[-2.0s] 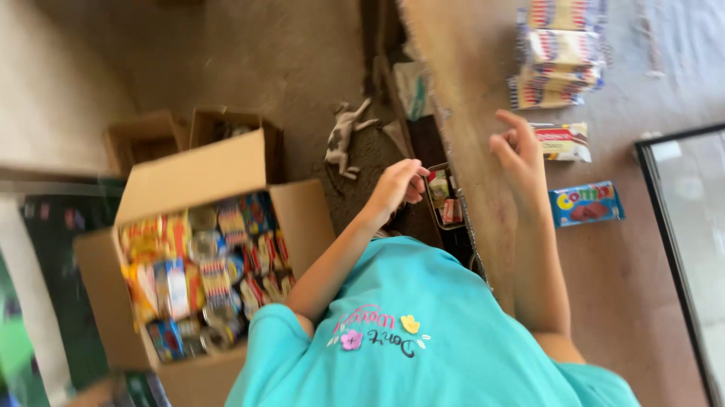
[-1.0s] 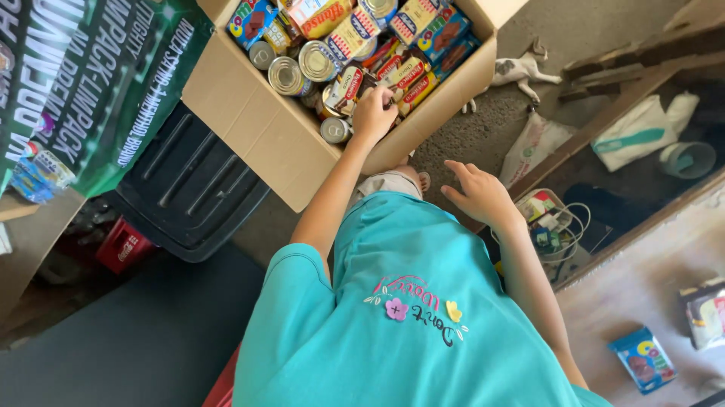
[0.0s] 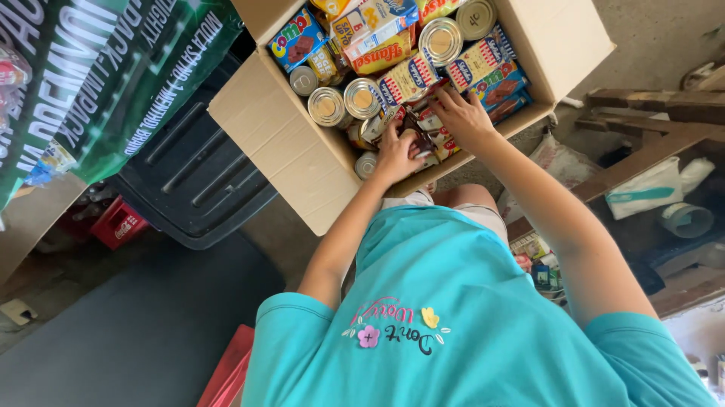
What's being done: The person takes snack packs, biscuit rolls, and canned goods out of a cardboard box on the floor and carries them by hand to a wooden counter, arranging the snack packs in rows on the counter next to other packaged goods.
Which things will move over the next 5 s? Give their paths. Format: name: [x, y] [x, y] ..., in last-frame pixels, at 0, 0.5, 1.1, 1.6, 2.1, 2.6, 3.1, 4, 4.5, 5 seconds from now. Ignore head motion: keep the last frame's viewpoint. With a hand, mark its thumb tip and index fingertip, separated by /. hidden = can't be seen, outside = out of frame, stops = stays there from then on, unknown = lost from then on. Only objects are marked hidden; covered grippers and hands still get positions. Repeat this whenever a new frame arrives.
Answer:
bunch of brown Rebisco Choco packs: [397, 127] [403, 133] [399, 123] [403, 125] [422, 143] [548, 158] [613, 252] [621, 322] [666, 350] [665, 351]
bunch of brown Rebisco Choco packs: [433, 113] [441, 125] [455, 113] [490, 123] [546, 149] [579, 196] [649, 286] outside outside outside
left hand: [423, 157]/[415, 139] [425, 169]/[423, 148] [416, 146]/[409, 131] [420, 144]/[408, 131] [437, 155]/[429, 134] [566, 169]/[550, 157] [600, 248]/[628, 241] [657, 323]/[644, 298] [684, 363]/[669, 351] [688, 359]/[674, 347]
right hand: [454, 125]/[431, 98] [455, 127]/[443, 110] [463, 130]/[465, 100] [484, 144]/[506, 113] [536, 155]/[548, 139] [572, 198]/[576, 172] [662, 296]/[641, 258] outside/[682, 401] outside outside

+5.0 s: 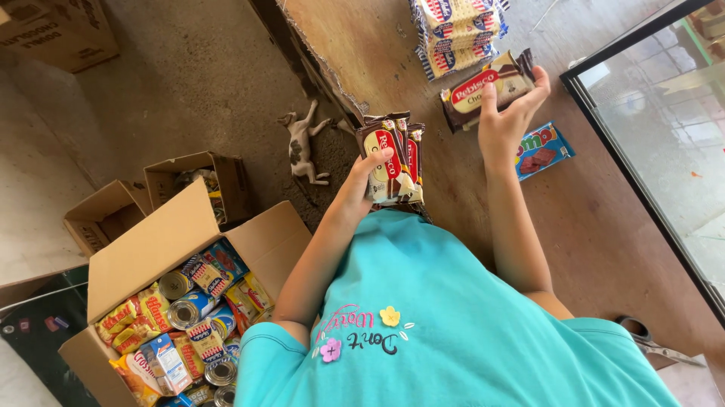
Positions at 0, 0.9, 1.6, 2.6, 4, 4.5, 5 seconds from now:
bunch of brown Rebisco Choco packs: [392, 161] [440, 169] [524, 155] [491, 146] stops
SkyFlakes cracker pack: [206, 341] [206, 341] [206, 341] [206, 341] [207, 329] [238, 321] [251, 324]
SkyFlakes cracker pack: [207, 277] [207, 277] [207, 277] [207, 277] [206, 283] [242, 289] [246, 308]
left hand: [387, 151]/[399, 141] [445, 168]/[443, 145] [489, 168]/[484, 129] [466, 136]/[459, 87] [219, 328]/[194, 333] [238, 326]/[242, 319] [251, 310]/[231, 311]
right hand: [489, 85]/[537, 66] [510, 167]/[520, 147] [536, 166]/[542, 143] [503, 170]/[559, 142] [214, 292]/[184, 281] [233, 286]/[225, 276] [228, 308]/[228, 303]

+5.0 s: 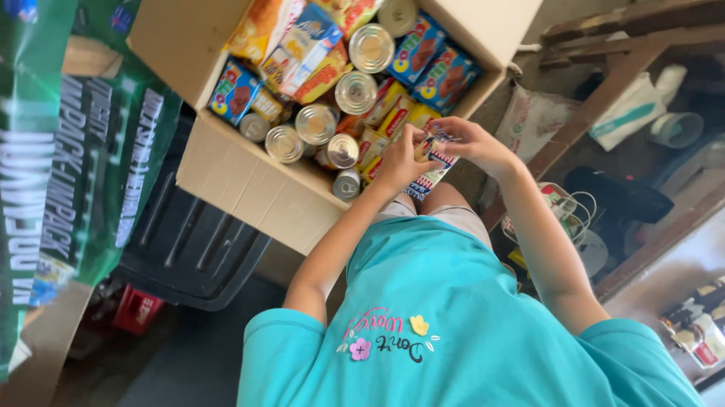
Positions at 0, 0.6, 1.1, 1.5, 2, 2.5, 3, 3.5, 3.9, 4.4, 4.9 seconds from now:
SkyFlakes cracker pack: [428, 170] [637, 195] outside hidden hidden hidden hidden hidden hidden hidden hidden
SkyFlakes cracker pack: [436, 153] [581, 159] outside hidden hidden hidden hidden hidden hidden hidden hidden
large bunch of blue Combi packs: [445, 77] [445, 77] [445, 77] [445, 77] [445, 77] [445, 77] [428, 83] [412, 77] [421, 104] [388, 146] [398, 135]
left hand: [443, 163]/[421, 133] [600, 169]/[590, 148] [660, 240]/[653, 228] [603, 199]/[596, 187] [452, 145]/[429, 121] [419, 156]/[403, 133] [422, 157]/[404, 135] [422, 140]/[405, 130] [423, 104]/[396, 97] [373, 143]/[371, 131] [365, 129]/[384, 114]
right hand: [440, 137]/[430, 126] [586, 179]/[584, 158] outside unknown

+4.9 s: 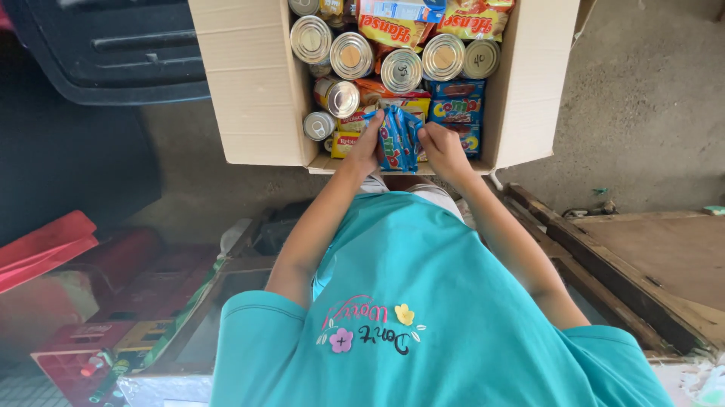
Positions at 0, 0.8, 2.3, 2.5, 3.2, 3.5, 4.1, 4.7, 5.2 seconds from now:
large bunch of blue Combi packs: [397, 139] [380, 138] [392, 152] [386, 147] [361, 135] [352, 126] [325, 120] [291, 91] [239, 101]
small bunch of blue Combi packs: hidden hidden [451, 97] [451, 97] [440, 103] [442, 112] [439, 106] [345, 31] outside
left hand: [381, 109]/[403, 115] [353, 105]/[397, 110] [352, 119]/[390, 121] [346, 117]/[386, 118] [321, 101]/[359, 105] [317, 88]/[351, 96] [288, 79]/[327, 89] [242, 52]/[294, 41] [185, 85]/[224, 57]
right hand: [421, 129]/[424, 136] [447, 156]/[449, 112] [437, 128]/[451, 96] [439, 146]/[448, 104] [449, 137]/[439, 105] [443, 138]/[437, 110] [445, 134]/[445, 113] [339, 28]/[341, 13] outside

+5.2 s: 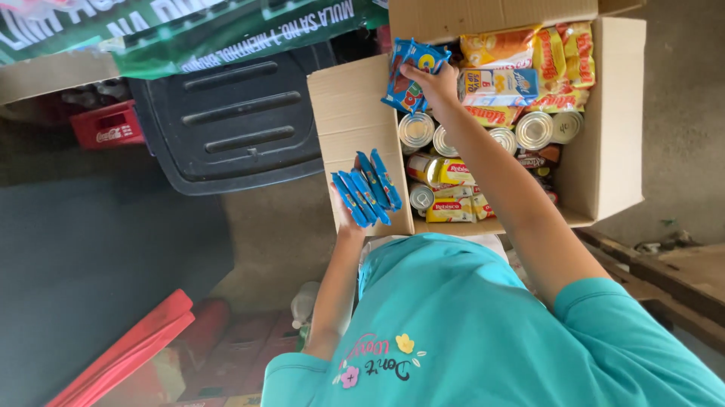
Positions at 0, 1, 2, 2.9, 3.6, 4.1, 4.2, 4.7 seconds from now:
large bunch of blue Combi packs: [366, 190] [449, 210] [568, 335] [471, 250] [624, 405] outside outside outside
small bunch of blue Combi packs: [413, 75] [511, 241] [584, 371] [509, 281] outside outside outside outside
left hand: [330, 185]/[358, 158] [459, 191]/[458, 172] [581, 337]/[581, 303] [478, 244]/[478, 245] [637, 406]/[619, 405] outside outside outside
right hand: [403, 68]/[416, 64] [509, 243]/[500, 208] [615, 375]/[628, 352] [536, 282]/[532, 271] outside outside outside outside

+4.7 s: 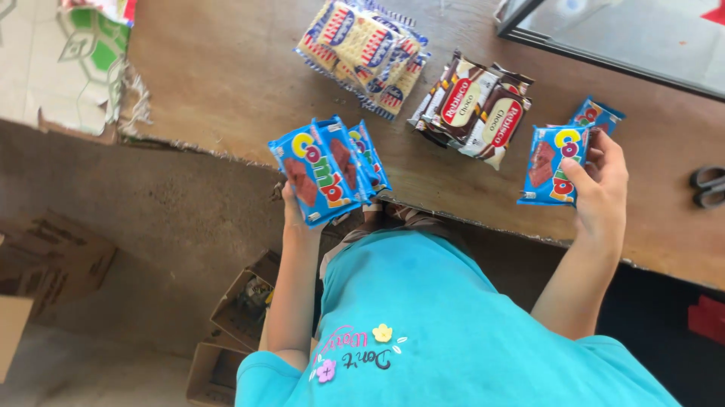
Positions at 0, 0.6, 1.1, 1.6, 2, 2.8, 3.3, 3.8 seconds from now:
large bunch of blue Combi packs: [325, 170] [357, 178] [432, 198] [435, 155] [460, 167] [553, 160] [518, 164] [520, 175]
small bunch of blue Combi packs: [555, 165] [521, 176] [521, 192] [527, 163] [552, 126] [657, 135] stops
blue Combi pack: [596, 118] [596, 118] [616, 128] outside stops
blue Combi pack: hidden hidden hidden hidden hidden [664, 126] [635, 115] [583, 130]
left hand: [289, 182]/[322, 151] [320, 184]/[351, 161] [395, 187]/[422, 182] [394, 150]/[420, 141] [423, 171]/[438, 150] [565, 166]/[533, 113] [522, 172]/[515, 140] [527, 183]/[516, 148]
right hand: [567, 162]/[591, 130] [529, 163]/[537, 148] [566, 148]/[614, 131] [515, 173]/[534, 139] [550, 106]/[584, 87] [658, 143]/[673, 119] [631, 126]/[653, 102] [582, 135]/[581, 120]

